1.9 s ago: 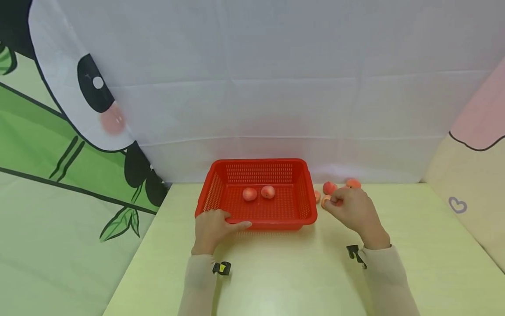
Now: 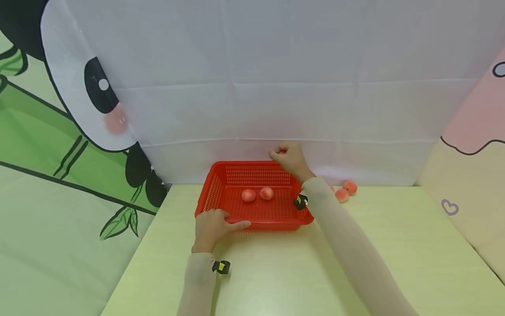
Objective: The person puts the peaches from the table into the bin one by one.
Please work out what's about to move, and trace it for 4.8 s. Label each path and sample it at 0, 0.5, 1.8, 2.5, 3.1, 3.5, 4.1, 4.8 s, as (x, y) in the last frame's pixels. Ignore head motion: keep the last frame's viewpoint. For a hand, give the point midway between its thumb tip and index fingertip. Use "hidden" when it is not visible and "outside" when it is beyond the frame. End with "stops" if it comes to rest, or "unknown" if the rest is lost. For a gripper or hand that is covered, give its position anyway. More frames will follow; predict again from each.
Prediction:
small pink-red peach: (282, 153) hidden (278, 182) (280, 189) stops
right hand: (266, 158) (268, 167) (268, 183) (271, 188) (269, 193) (270, 193) (269, 187) (317, 159)

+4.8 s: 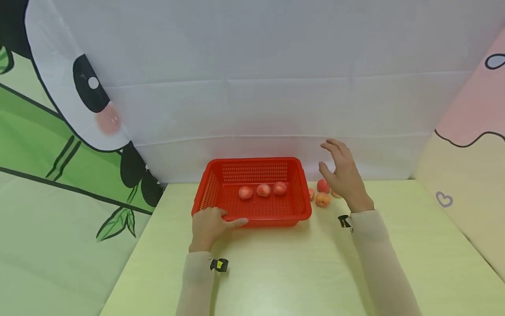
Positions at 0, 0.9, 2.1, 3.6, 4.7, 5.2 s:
small orange-pink peach: (323, 199) (323, 199) (322, 203) hidden hidden (331, 179)
right hand: (313, 155) (320, 183) (309, 209) (316, 212) (320, 198) (313, 181)

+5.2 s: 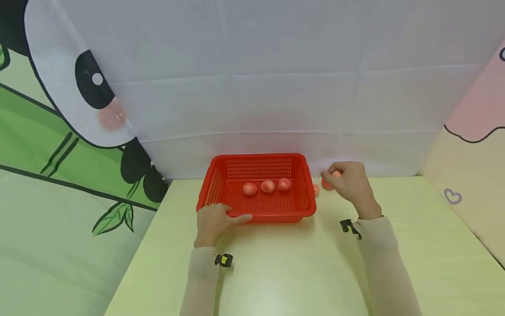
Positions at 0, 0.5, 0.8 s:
small orange-pink peach: (336, 176) (316, 147) (298, 140)
right hand: (318, 177) (296, 150) (279, 144)

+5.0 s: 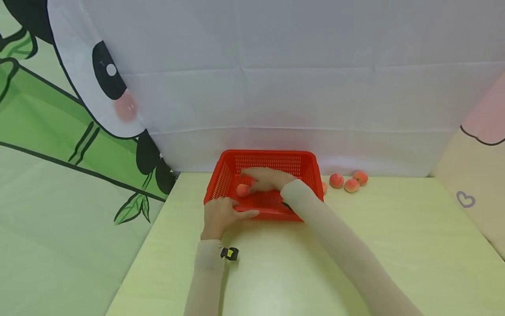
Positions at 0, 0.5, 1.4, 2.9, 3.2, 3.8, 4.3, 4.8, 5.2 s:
right hand: (236, 182) (279, 155) (326, 166) (307, 186) (309, 188) (314, 197) (319, 196) (320, 198) (323, 197)

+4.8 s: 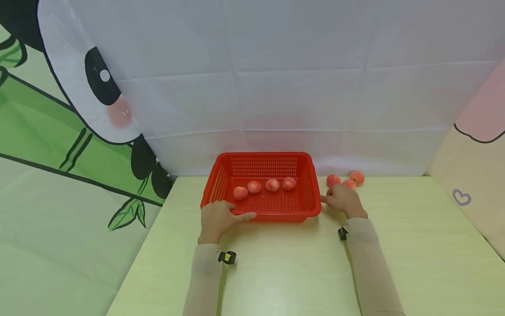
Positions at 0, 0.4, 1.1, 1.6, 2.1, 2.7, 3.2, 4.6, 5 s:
small orange-pink peach: hidden hidden (336, 183) (335, 186) (305, 153) hidden hidden (290, 196) (290, 197)
right hand: (317, 200) (320, 200) (325, 191) (315, 187) (292, 156) (270, 155) (266, 180) (272, 196) (273, 198)

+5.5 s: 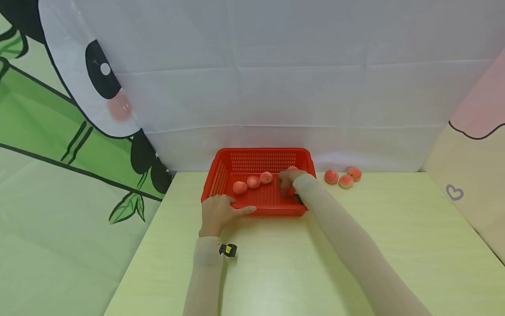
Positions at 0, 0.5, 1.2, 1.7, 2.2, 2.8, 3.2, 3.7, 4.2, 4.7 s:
right hand: (273, 191) (273, 192) (272, 186) (277, 174) (321, 150) (346, 157) (336, 171) (331, 182) (330, 182) (332, 189)

